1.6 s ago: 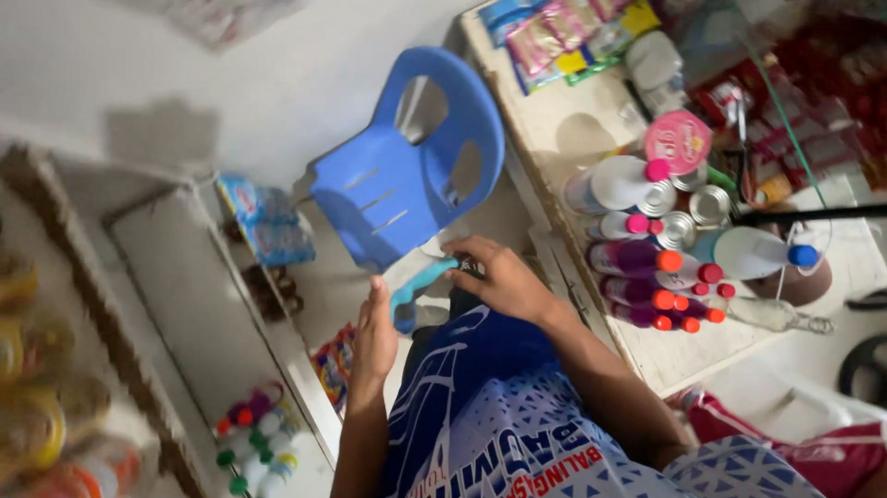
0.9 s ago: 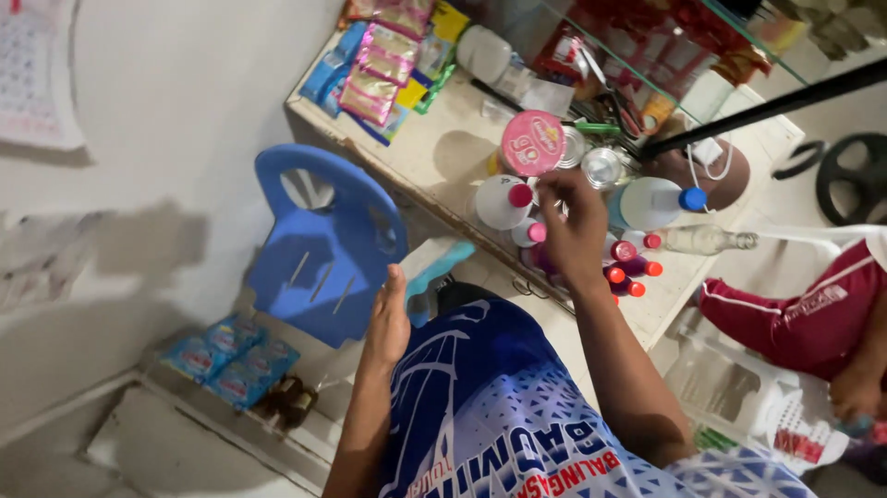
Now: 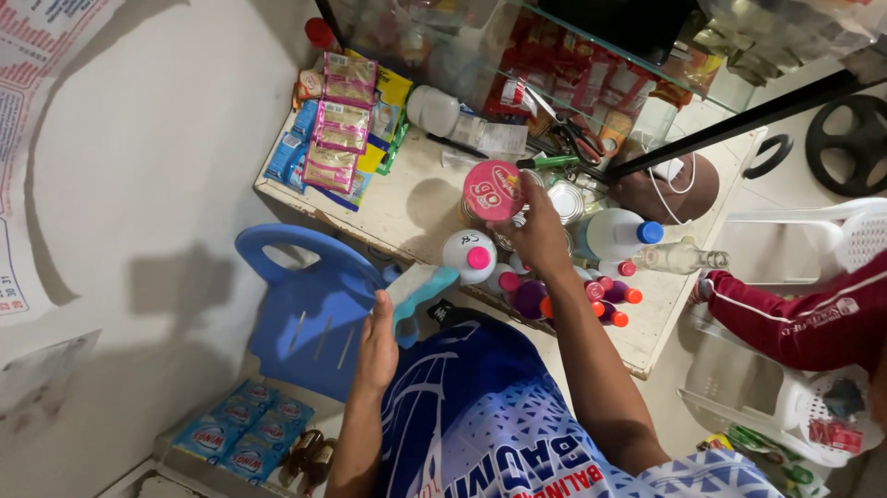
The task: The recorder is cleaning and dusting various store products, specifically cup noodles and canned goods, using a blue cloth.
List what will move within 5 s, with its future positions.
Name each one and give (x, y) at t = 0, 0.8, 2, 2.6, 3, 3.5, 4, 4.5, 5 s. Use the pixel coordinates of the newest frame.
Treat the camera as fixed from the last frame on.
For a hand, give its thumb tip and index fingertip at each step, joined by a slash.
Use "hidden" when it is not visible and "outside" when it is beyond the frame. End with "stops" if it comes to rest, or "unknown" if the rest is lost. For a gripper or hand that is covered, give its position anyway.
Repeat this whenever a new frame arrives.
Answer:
pink-lidded cup noodles: (493, 194) (444, 258) (331, 314) (346, 310) (353, 311) (374, 312) (447, 307) (513, 337) (537, 380)
blue and grey cleaning cloth: (420, 289) (365, 293) (287, 341) (293, 327) (301, 327) (324, 317) (401, 293) (461, 324) (501, 345)
large white bleach bottle with pink cap: (468, 256) (468, 256) (468, 256) (454, 214) (425, 194) (454, 144) stops
left hand: (390, 281)/(394, 271) (357, 354)/(349, 325) (367, 343)/(302, 301) (368, 342)/(319, 299) (376, 345)/(322, 302) (385, 344)/(345, 295) (456, 344)/(424, 273) (475, 355)/(484, 310) (505, 385)/(527, 342)
right hand: (486, 227)/(522, 172) (478, 252)/(464, 211) (363, 303)/(345, 263) (443, 211)/(453, 187) (402, 190)/(421, 167) (409, 221)/(436, 182) (496, 326)/(506, 293) (503, 355)/(552, 316) (534, 405)/(566, 370)

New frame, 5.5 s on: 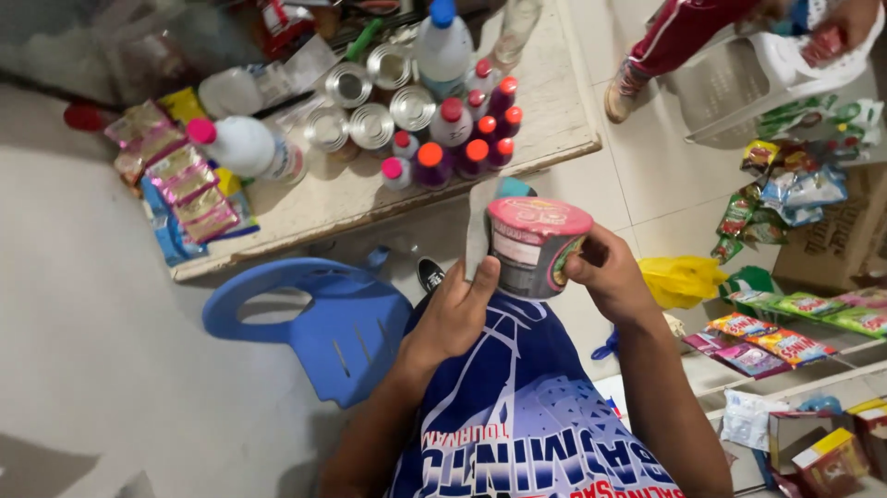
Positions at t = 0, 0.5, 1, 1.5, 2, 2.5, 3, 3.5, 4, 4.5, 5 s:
pink-lidded cup noodles: (535, 245) (631, 220) (719, 219) (689, 248) (663, 292) (690, 302) (706, 291) (699, 293) (694, 269) (698, 281) (672, 283)
blue and grey cleaning cloth: (481, 221) (608, 189) (735, 161) (723, 170) (743, 212) (765, 219) (761, 213) (758, 216) (759, 191) (752, 202) (690, 213)
left hand: (494, 263)/(503, 225) (630, 224)/(627, 194) (751, 196)/(745, 175) (732, 188)/(748, 195) (728, 228)/(735, 243) (740, 242)/(737, 256) (745, 235)/(740, 238) (736, 233)/(735, 239) (739, 232)/(749, 217) (705, 194)/(725, 230) (677, 228)/(702, 216)
right hand: (556, 264)/(554, 224) (639, 254)/(648, 206) (706, 260)/(743, 211) (677, 283)/(716, 253) (652, 313)/(687, 309) (665, 313)/(709, 318) (668, 303)/(730, 312) (673, 311)/(715, 305) (660, 286)/(722, 284) (664, 290)/(721, 293) (621, 294)/(690, 275)

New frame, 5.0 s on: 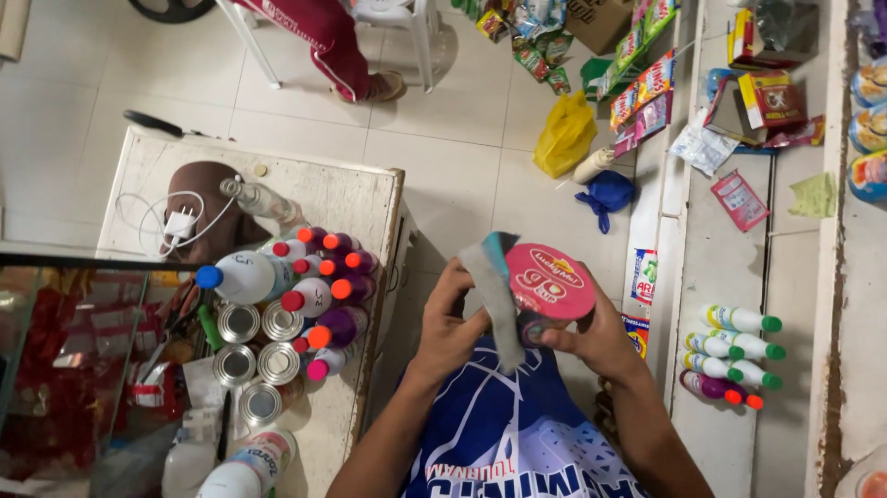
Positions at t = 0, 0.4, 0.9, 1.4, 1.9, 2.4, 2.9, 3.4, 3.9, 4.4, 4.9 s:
pink-lidded cup noodles: (547, 292) (525, 294) (534, 303) (558, 277) (532, 305) (539, 306) (550, 293) (552, 293) (557, 309) (549, 294) (532, 307)
blue and grey cleaning cloth: (493, 286) (473, 267) (491, 270) (507, 270) (490, 266) (495, 263) (515, 264) (515, 259) (529, 258) (502, 267) (496, 273)
left hand: (499, 300)/(500, 283) (474, 289)/(507, 266) (524, 287)/(510, 281) (542, 294)/(531, 276) (531, 294)/(504, 279) (529, 292)/(508, 274) (555, 316)/(524, 239) (551, 309)/(530, 238) (564, 316)/(535, 230) (536, 317)/(518, 252) (525, 314)/(510, 245)
right hand: (533, 344)/(550, 268) (516, 353)/(536, 256) (512, 344)/(539, 257) (525, 316)/(593, 241) (509, 346)/(545, 258) (504, 335)/(556, 265) (517, 318)/(552, 251) (526, 338)/(554, 254) (524, 357)/(553, 267) (519, 337)/(553, 258) (493, 350)/(525, 265)

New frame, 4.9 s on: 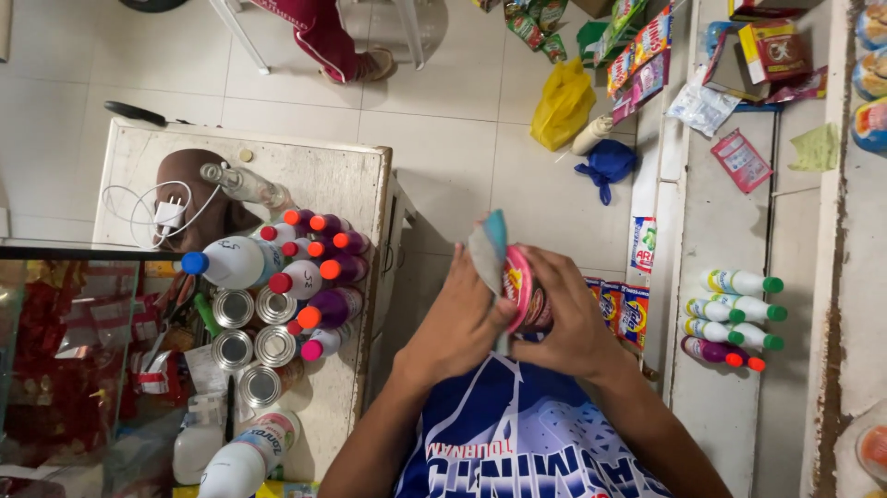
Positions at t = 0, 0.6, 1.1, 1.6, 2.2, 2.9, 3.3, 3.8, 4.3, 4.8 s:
pink-lidded cup noodles: (528, 290) (533, 285) (527, 276) (539, 293) (538, 284) (536, 304) (528, 307) (539, 223) (574, 218) (586, 202)
blue and grey cleaning cloth: (489, 257) (485, 251) (475, 255) (507, 261) (510, 249) (514, 267) (497, 268) (496, 290) (537, 237) (525, 258)
left hand: (520, 299)/(504, 228) (519, 304)/(502, 233) (507, 306)/(487, 243) (536, 329)/(524, 242) (527, 327)/(506, 228) (532, 359)/(510, 248) (492, 327)/(491, 248) (483, 322)/(472, 226) (535, 239)/(521, 175) (494, 239)/(515, 213)
right hand: (491, 336)/(519, 248) (498, 327)/(540, 242) (505, 316)/(545, 233) (500, 328)/(532, 248) (498, 336)/(541, 239) (501, 347)/(538, 249) (509, 353)/(524, 256) (538, 266)/(557, 198) (637, 237)/(580, 190) (571, 276)/(611, 157)

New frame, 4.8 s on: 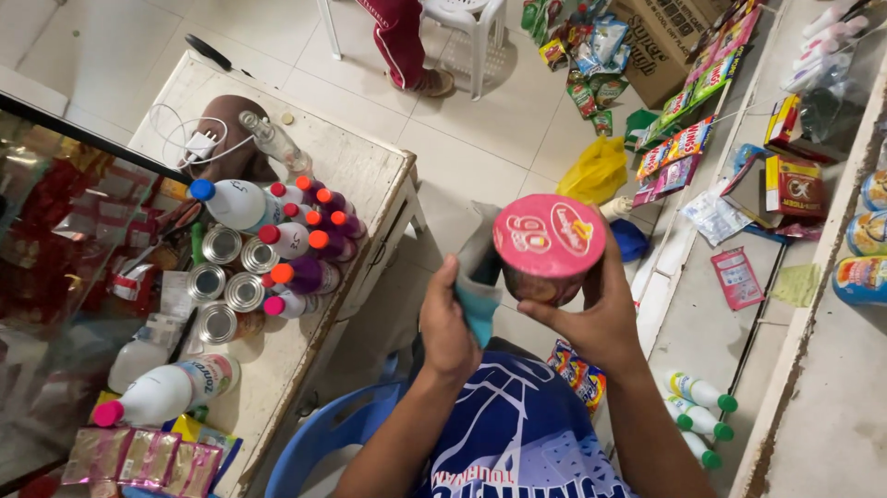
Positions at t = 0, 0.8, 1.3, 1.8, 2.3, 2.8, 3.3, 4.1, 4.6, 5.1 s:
pink-lidded cup noodles: (547, 249) (568, 270) (529, 290) (546, 273) (506, 296) (505, 294) (526, 263) (578, 265) (579, 259) (581, 248)
blue and grey cleaning cloth: (477, 279) (516, 270) (487, 257) (505, 281) (454, 293) (450, 304) (475, 274) (538, 264) (528, 264) (515, 263)
left hand: (454, 252)/(483, 237) (518, 281)/(523, 252) (460, 261)/(504, 228) (512, 303)/(486, 229) (434, 281)/(489, 254) (423, 289)/(473, 250) (455, 280)/(492, 257) (518, 250)/(551, 264) (496, 256)/(540, 291) (475, 254)/(524, 258)
right hand: (512, 311)/(582, 218) (578, 306)/(575, 258) (527, 369)/(549, 256) (556, 321)/(552, 257) (517, 360)/(524, 256) (509, 356)/(523, 254) (514, 321)/(540, 256) (583, 307)/(612, 238) (592, 296)/(613, 234) (574, 291)/(620, 226)

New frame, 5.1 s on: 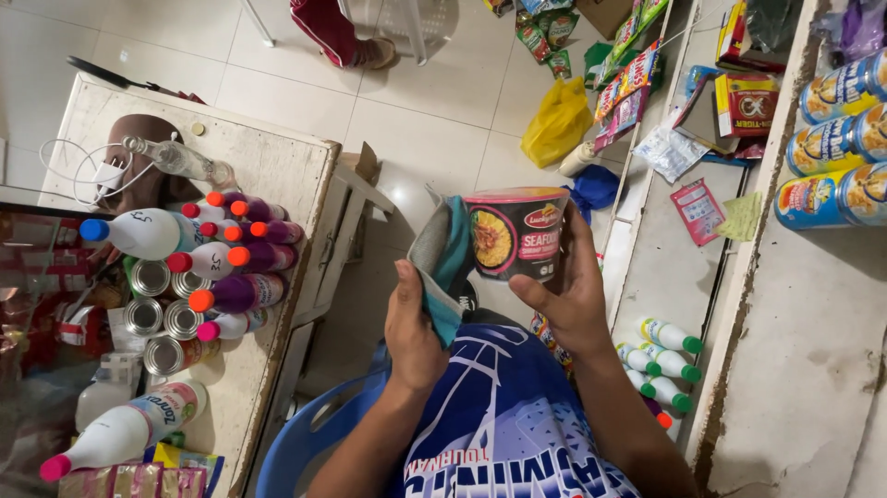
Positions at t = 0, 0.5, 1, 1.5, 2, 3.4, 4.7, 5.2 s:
pink-lidded cup noodles: (517, 234) (507, 233) (518, 235) (547, 241) (528, 236) (454, 228) (452, 221) (447, 220)
blue and grey cleaning cloth: (442, 267) (431, 255) (446, 258) (460, 237) (402, 212) (379, 201) (391, 207) (378, 201)
left hand: (394, 267)/(453, 258) (390, 246)/(452, 234) (415, 250)/(464, 261) (422, 232)/(458, 292) (378, 186)/(404, 257) (360, 165)/(410, 220) (367, 179)/(410, 227) (361, 166)/(418, 207)
right hand: (512, 284)/(559, 200) (498, 287)/(555, 200) (515, 281)/(560, 203) (564, 283)/(571, 217) (535, 283)/(553, 216) (404, 254)/(516, 251) (398, 237)/(498, 240) (398, 244)/(492, 236)

